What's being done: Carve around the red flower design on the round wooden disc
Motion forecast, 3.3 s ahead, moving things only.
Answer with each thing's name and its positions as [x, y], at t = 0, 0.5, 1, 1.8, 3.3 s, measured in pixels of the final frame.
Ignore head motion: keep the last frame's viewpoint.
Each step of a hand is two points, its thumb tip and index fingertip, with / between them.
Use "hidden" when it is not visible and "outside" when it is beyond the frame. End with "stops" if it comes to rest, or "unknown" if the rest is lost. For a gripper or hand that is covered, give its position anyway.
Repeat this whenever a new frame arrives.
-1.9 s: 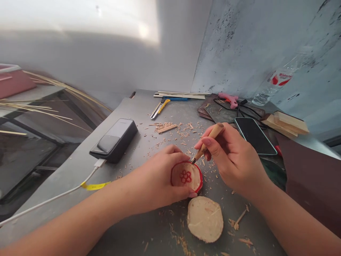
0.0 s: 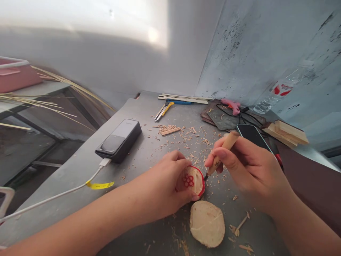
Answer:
wooden-handled carving chisel: [222, 154] [211, 155] [202, 150] [221, 153] hidden
right hand: [215, 151]/[213, 161] [204, 155]/[204, 161] [194, 148]/[198, 156] [209, 153]/[214, 162] unknown

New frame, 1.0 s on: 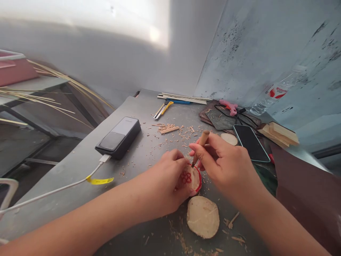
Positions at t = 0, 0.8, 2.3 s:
wooden-handled carving chisel: [200, 148] [217, 151] hidden
right hand: [192, 146]/[196, 154] [207, 151]/[211, 159] unknown

